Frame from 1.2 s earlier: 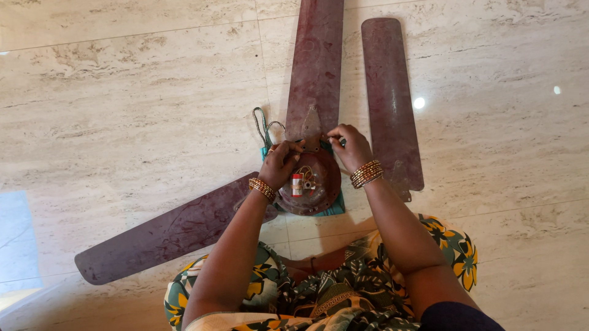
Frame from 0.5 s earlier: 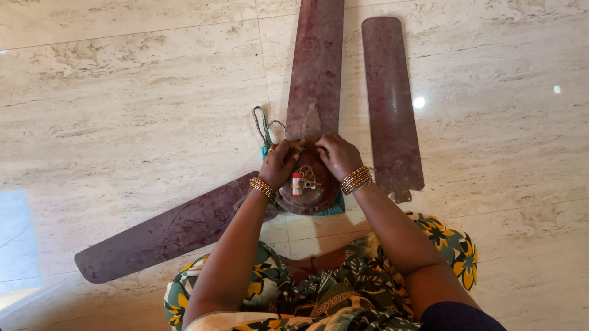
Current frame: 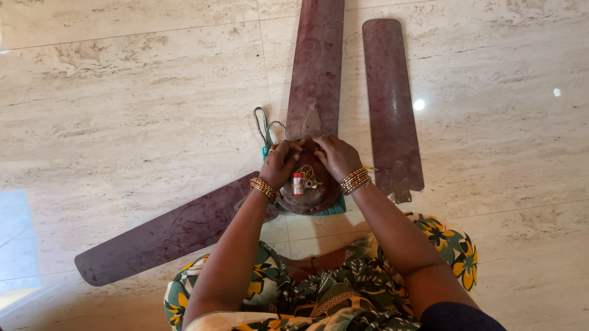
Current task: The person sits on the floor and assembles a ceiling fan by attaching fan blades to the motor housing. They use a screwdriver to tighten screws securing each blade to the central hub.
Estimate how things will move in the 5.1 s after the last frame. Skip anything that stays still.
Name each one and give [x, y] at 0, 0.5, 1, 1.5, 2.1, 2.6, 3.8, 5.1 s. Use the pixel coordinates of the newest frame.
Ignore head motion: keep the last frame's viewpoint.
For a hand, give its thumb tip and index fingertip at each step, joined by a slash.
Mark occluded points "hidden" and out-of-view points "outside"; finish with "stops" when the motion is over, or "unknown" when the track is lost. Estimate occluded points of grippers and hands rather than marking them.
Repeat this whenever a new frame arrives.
right hand: [317, 152]/[318, 141] [318, 151]/[319, 139] [315, 150]/[322, 142] [315, 150]/[318, 139] [316, 149]/[322, 146] [317, 152]/[319, 141] [317, 153]/[320, 141] [307, 160]/[306, 154]

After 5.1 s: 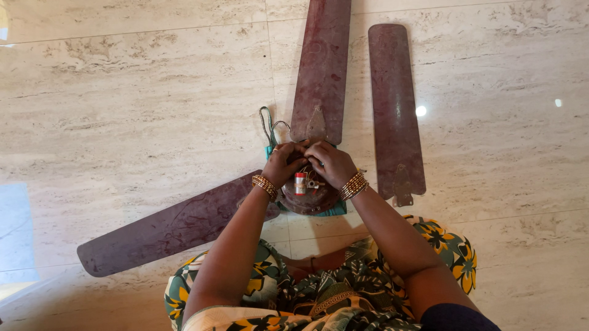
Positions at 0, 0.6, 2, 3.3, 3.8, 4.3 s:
right hand: [311, 160]/[310, 154] [319, 150]/[319, 145] [316, 149]/[320, 147] stops

